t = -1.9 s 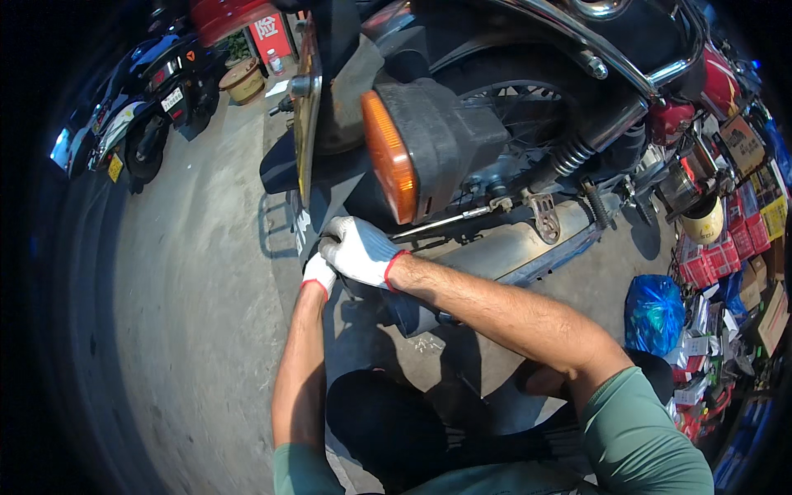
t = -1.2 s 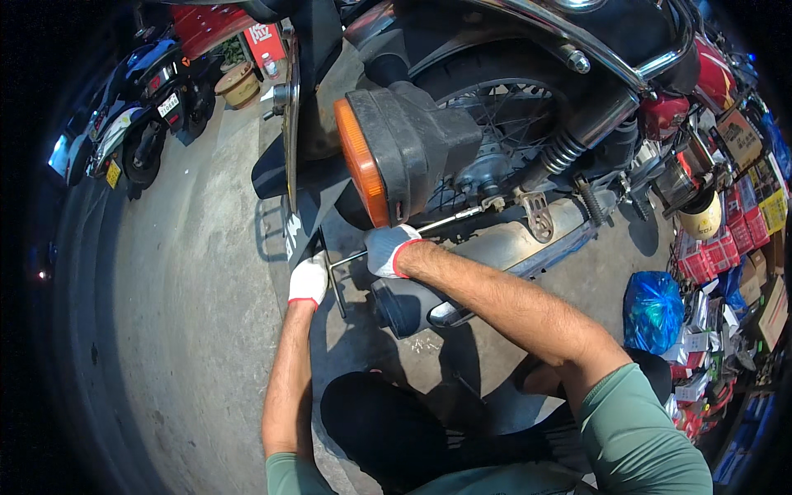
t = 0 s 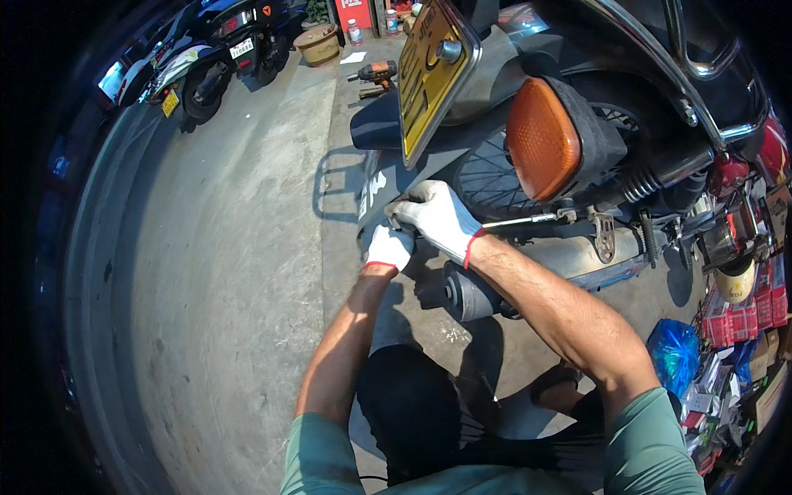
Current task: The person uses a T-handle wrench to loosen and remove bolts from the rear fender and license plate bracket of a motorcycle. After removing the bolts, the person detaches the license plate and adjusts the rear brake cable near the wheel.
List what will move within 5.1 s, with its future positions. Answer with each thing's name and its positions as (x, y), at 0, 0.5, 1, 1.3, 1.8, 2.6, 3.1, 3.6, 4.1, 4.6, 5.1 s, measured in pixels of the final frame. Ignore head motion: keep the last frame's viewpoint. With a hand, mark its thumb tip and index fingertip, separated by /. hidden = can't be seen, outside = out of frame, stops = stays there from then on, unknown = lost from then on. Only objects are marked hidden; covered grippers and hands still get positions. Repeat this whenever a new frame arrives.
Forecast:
left hand: (409, 222)/(407, 216) (393, 228)/(386, 228) (380, 202)/(388, 219) (383, 205)/(391, 227) (387, 213)/(389, 214) (396, 212)/(399, 217) (389, 207)/(389, 205) (388, 219)/(386, 228) (408, 240)/(405, 238) (413, 235)/(411, 230) (410, 225)/(410, 231)
right hand: (394, 211)/(397, 216) (400, 210)/(398, 208) (454, 223)/(454, 222) (450, 227)/(452, 227) (454, 226)/(455, 224) (471, 227)/(472, 225) (461, 225)/(464, 221) (446, 221)/(445, 212) (408, 217)/(391, 200) (407, 211)/(392, 196) (416, 210)/(398, 197)

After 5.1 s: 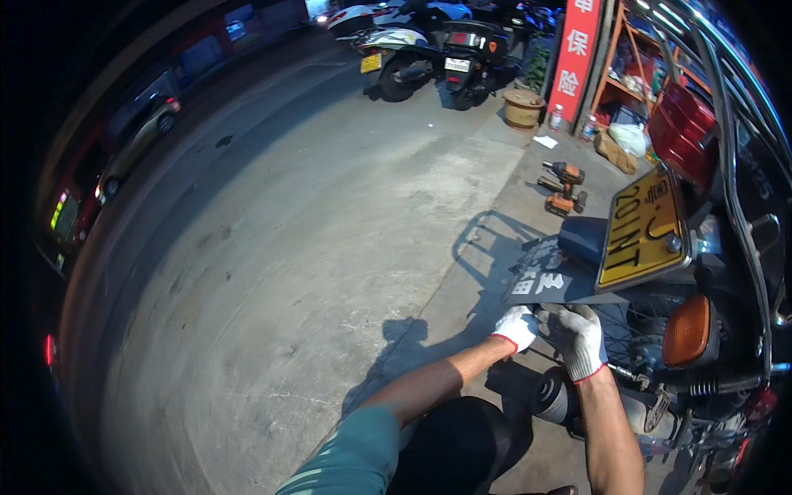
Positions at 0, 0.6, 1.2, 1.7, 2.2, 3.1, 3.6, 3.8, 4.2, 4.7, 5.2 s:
left hand: (534, 318)/(528, 323) (529, 312)/(527, 311) (534, 333)/(533, 325) (532, 316)/(537, 318) (537, 307)/(533, 320) (532, 324)/(533, 328) (534, 311)/(536, 329) (521, 309)/(518, 304) (544, 318)/(542, 312) (540, 324)/(534, 326) (536, 308)/(534, 318)
right hand: (566, 317)/(557, 298) (547, 337)/(549, 334) (549, 317)/(542, 306) (551, 316)/(542, 310) (549, 339)/(553, 333) (552, 314)/(543, 303) (552, 340)/(553, 336) (547, 337)/(549, 331) (554, 330)/(557, 326) (555, 313)/(550, 304) (554, 344)/(557, 337)

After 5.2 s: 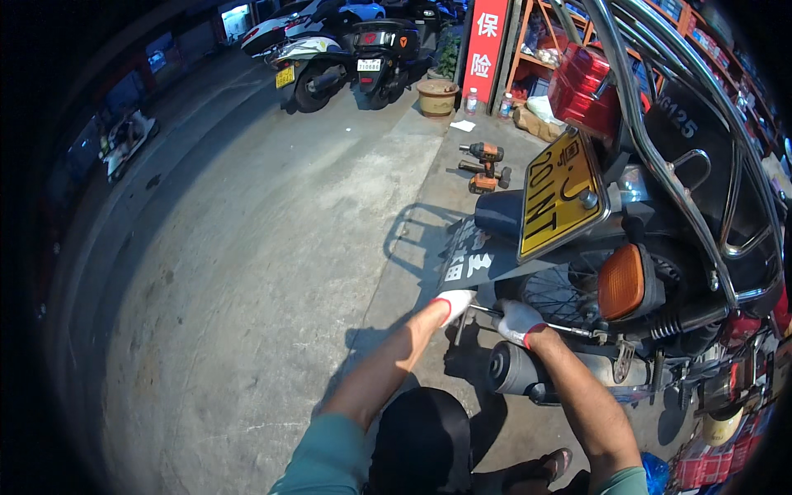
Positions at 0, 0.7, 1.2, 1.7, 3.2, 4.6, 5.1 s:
left hand: (474, 291)/(475, 301) (482, 296)/(475, 311) (463, 299)/(466, 291) (468, 291)/(467, 307) (465, 291)/(465, 306) (455, 298)/(464, 299) (458, 292)/(459, 305)
right hand: (498, 322)/(500, 314) (493, 317)/(495, 316) (475, 287)/(470, 285) (491, 320)/(493, 320) (480, 305)/(485, 302) (473, 294)/(466, 291) (488, 318)/(488, 313)

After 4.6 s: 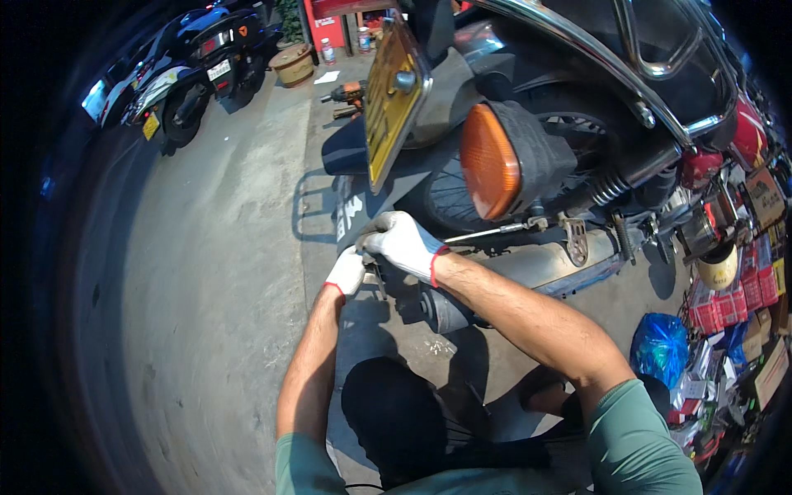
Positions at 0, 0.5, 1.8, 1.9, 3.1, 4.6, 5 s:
left hand: (368, 249)/(379, 245) (367, 242)/(377, 253) (379, 237)/(385, 251) (379, 238)/(387, 252) (384, 234)/(384, 235) (374, 241)/(384, 244) (374, 252)/(377, 239)
right hand: (367, 242)/(362, 242) (405, 256)/(405, 249) (394, 238)/(394, 233) (399, 243)/(401, 238) (401, 233)/(396, 222) (380, 240)/(377, 231) (419, 251)/(423, 248)

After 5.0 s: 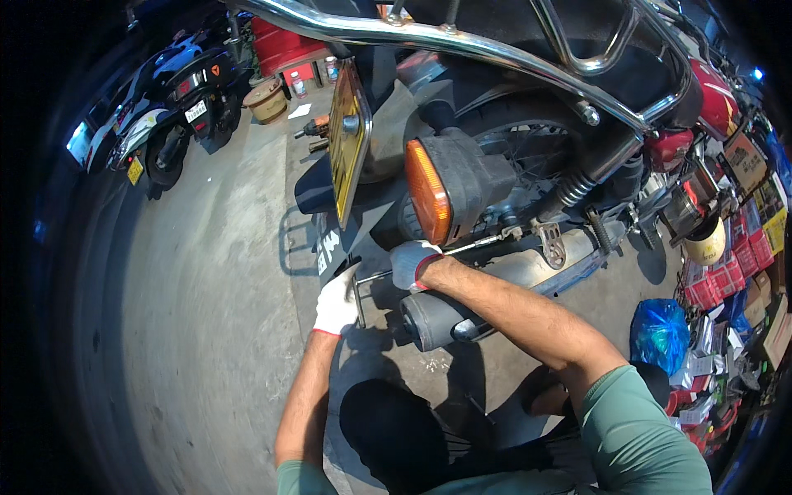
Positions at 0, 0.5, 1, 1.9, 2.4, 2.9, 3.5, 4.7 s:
left hand: (356, 281)/(357, 268) (366, 267)/(372, 287) (366, 272)/(367, 269) (354, 279)/(353, 271) (367, 270)/(376, 288) (363, 284)/(367, 289) (362, 277)/(360, 278) (363, 277)/(364, 290)
right hand: (398, 274)/(403, 271) (404, 279)/(408, 277) (347, 267)/(346, 269) (405, 273)/(407, 271) (400, 274)/(403, 272) (348, 263)/(344, 268) (348, 257)/(360, 263) (369, 252)/(388, 254)

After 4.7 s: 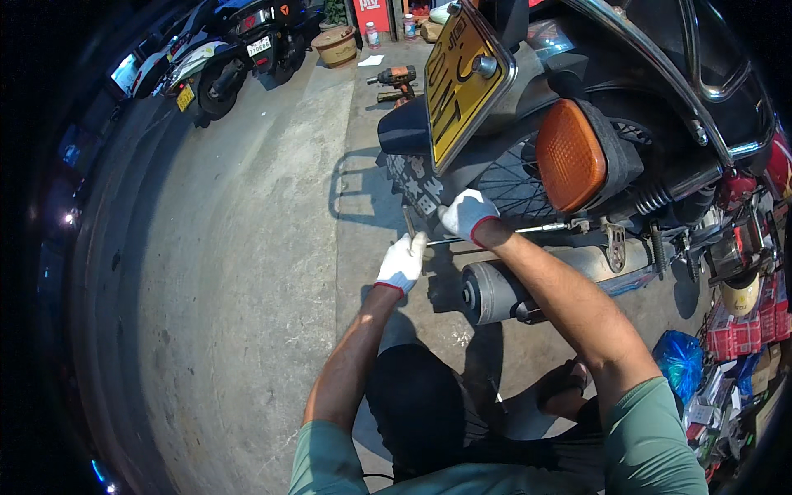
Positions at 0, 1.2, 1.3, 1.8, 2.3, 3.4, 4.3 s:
left hand: (418, 235)/(415, 249) (417, 228)/(420, 253) (412, 227)/(418, 252) (410, 244)/(409, 232) (414, 244)/(410, 238) (395, 234)/(395, 241) (403, 236)/(400, 241)
right hand: (433, 211)/(450, 217) (450, 239)/(453, 240) (449, 239)/(453, 239) (452, 240)/(455, 239) (445, 240)/(451, 237) stops

